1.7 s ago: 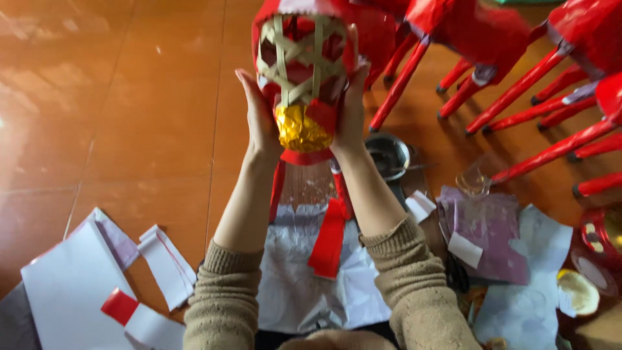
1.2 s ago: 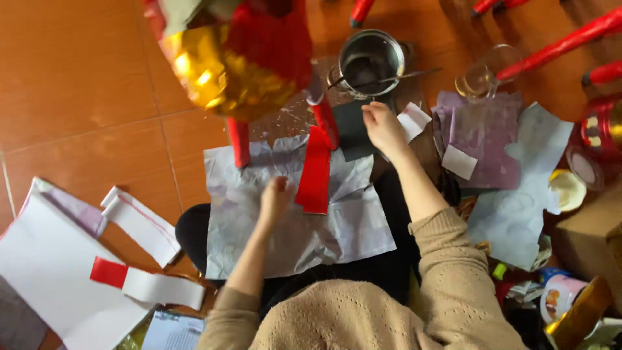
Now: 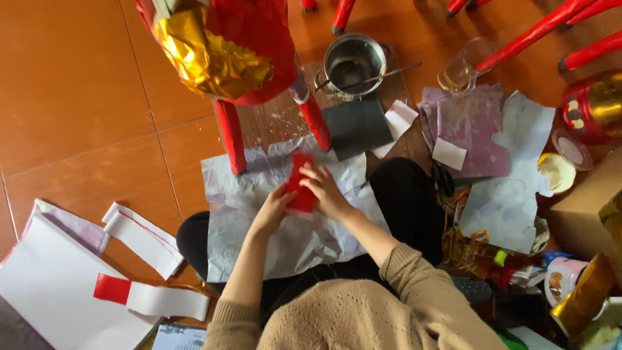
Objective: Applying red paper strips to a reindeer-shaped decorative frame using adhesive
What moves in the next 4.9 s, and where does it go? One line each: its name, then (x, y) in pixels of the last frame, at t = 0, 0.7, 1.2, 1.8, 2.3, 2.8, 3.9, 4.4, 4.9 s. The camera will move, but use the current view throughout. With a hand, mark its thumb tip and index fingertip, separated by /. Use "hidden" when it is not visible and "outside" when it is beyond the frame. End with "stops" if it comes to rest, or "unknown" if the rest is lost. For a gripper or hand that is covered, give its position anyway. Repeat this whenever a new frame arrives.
thin glue applicator stick: (324, 85) (330, 70) (366, 66) (378, 56) (368, 61) (358, 106) (293, 219) (297, 231) (265, 168)
stack of red and white paper strips: (302, 183) (288, 179) (289, 174) (290, 174) (289, 171) (285, 174) (294, 174) stops
left hand: (294, 190)/(293, 181) (292, 195)/(277, 188) (285, 193)/(279, 187) (284, 193)/(278, 187) (279, 191)/(277, 186) (286, 193)/(284, 190) (280, 195)/(283, 193) stops
right hand: (312, 191)/(296, 179) (328, 76)/(324, 84) (378, 68)/(379, 73) (389, 64)/(391, 64) (370, 77)/(372, 75) (382, 126)/(375, 126) (322, 233)/(313, 226) (331, 251)/(317, 237) (292, 187)/(281, 177)

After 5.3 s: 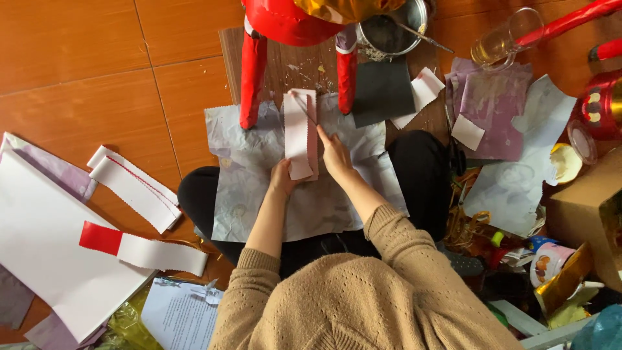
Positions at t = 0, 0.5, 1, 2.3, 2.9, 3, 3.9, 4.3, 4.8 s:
thin glue applicator stick: (308, 114) (312, 117) (322, 128) hidden hidden hidden hidden hidden hidden
red paper strip with white back: (296, 136) (292, 137) (291, 124) (367, 82) hidden hidden outside outside outside
left hand: (290, 158)/(293, 154) (292, 157)/(294, 152) (283, 128)/(289, 120) (276, 115)/(266, 100) unknown
right hand: (330, 146)/(319, 125) (329, 142)/(321, 128) (343, 156)/(332, 138) (532, 73)/(521, 56) unknown

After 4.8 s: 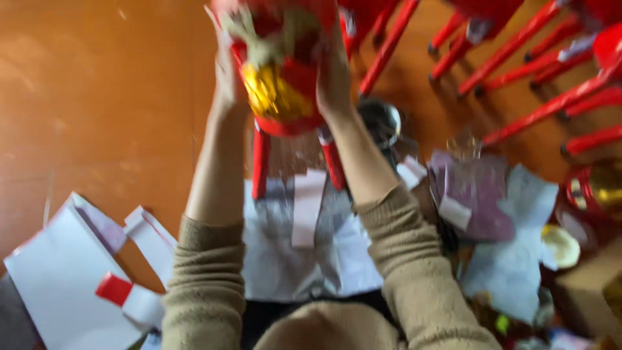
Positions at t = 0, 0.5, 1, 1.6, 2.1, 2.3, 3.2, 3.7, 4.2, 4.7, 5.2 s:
thin glue applicator stick: hidden (393, 125) (390, 125) (372, 174) (299, 181) (313, 216) (293, 183) (299, 181) (319, 212) (380, 145) (383, 141)
red paper strip with white back: (277, 8) hidden hidden hidden hidden hidden hidden hidden hidden hidden outside
red paper strip with white back: hidden hidden (313, 201) (301, 197) (299, 197) (300, 198) (295, 198) (298, 202) (300, 197) (308, 188) (305, 186)
left hand: (216, 32)/(254, 38) (314, 223)/(300, 217) (310, 224)/(301, 220) (303, 216)/(300, 215) (303, 220)/(305, 220) (303, 218)/(306, 219) (298, 220)/(299, 223) (298, 223)/(299, 223) (299, 216)/(302, 216) (297, 186)/(306, 184) (305, 190)/(294, 170)
right hand: (338, 26)/(321, 37) (404, 135)/(401, 130) (390, 138)/(388, 139) (388, 207)/(381, 201) (311, 193)/(314, 192) (333, 234)/(326, 226) (311, 206)/(304, 194) (314, 206)/(304, 195) (339, 235)/(329, 223) (391, 169)/(387, 160) (330, 176)/(328, 176)

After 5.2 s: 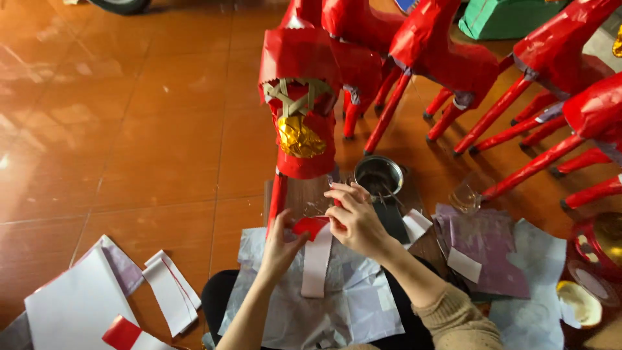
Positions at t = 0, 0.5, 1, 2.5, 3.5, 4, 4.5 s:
thin glue applicator stick: (381, 196) (381, 196) (381, 196) (381, 196) (381, 196) (381, 196) (392, 185)
red paper strip with white back: (310, 227) (308, 104) (298, 88) (297, 101) hidden hidden (276, 122)
left hand: (310, 232)/(301, 215) (223, 94)/(237, 102) (242, 61)/(257, 75) (264, 98)/(269, 84) (290, 254)/(295, 254) (310, 267)/(312, 270) (309, 267)/(310, 265)
right hand: (331, 216)/(329, 215) (404, 71)/(398, 100) (358, 61)/(347, 88) (356, 99)/(349, 65) (317, 287)/(320, 272) (317, 281)/(319, 279) (390, 201)/(391, 191)

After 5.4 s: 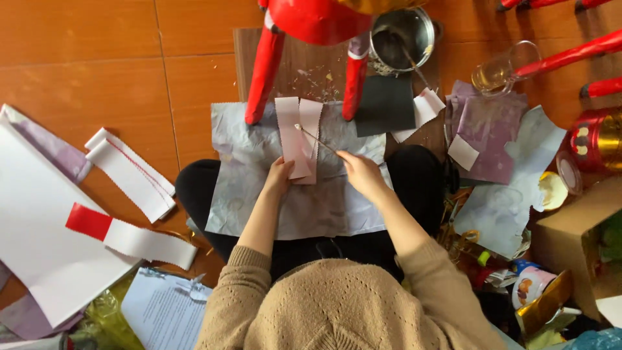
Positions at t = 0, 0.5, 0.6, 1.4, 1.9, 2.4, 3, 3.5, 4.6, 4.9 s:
thin glue applicator stick: (321, 143) (306, 161) (316, 177) (286, 121) (307, 131) (310, 118) (398, 98) (417, 79) stops
red paper strip with white back: (292, 137) (288, 137) (288, 137) (288, 139) (289, 145) (289, 141) (300, 127) (320, 122) outside outside
left hand: (296, 160)/(294, 155) (290, 160)/(291, 158) (285, 159)/(286, 158) (288, 160)/(282, 162) (290, 163)/(289, 159) (287, 163)/(287, 160) (286, 121)/(295, 113) (300, 114)/(316, 116) outside outside
right hand: (347, 164)/(337, 151) (332, 186)/(321, 175) (340, 198)/(330, 191) (307, 153)/(297, 137) (329, 160)/(317, 147) (329, 150)/(319, 134) (406, 136)/(403, 125) (344, 123)/(348, 122) outside outside

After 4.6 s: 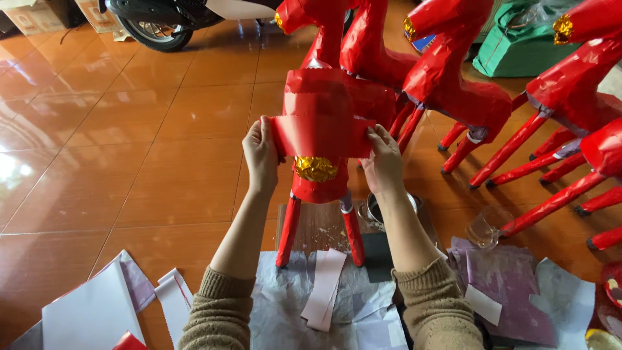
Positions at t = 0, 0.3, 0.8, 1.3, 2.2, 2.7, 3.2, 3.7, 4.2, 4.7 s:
red paper reindeer frame with gold nose: (318, 160) (318, 160) (318, 160) (320, 136) (331, 142) (319, 145) (312, 143) (328, 188) stops
left hand: (264, 117)/(278, 136) (266, 118)/(279, 135) (278, 117)/(293, 120) (289, 122)/(291, 116) (277, 124)/(291, 104) (265, 129)/(287, 115) (286, 149)/(295, 138) (279, 255)/(282, 254) (327, 310)/(318, 309) (324, 316)/(318, 306)
right hand: (368, 126)/(365, 128) (368, 118)/(357, 119) (361, 114)/(344, 117) (347, 122)/(348, 117) (345, 142)/(352, 120) (339, 145)/(349, 121) (344, 136)/(342, 118) (338, 279)/(338, 274) (338, 312)/(346, 306) (334, 313)/(339, 306)

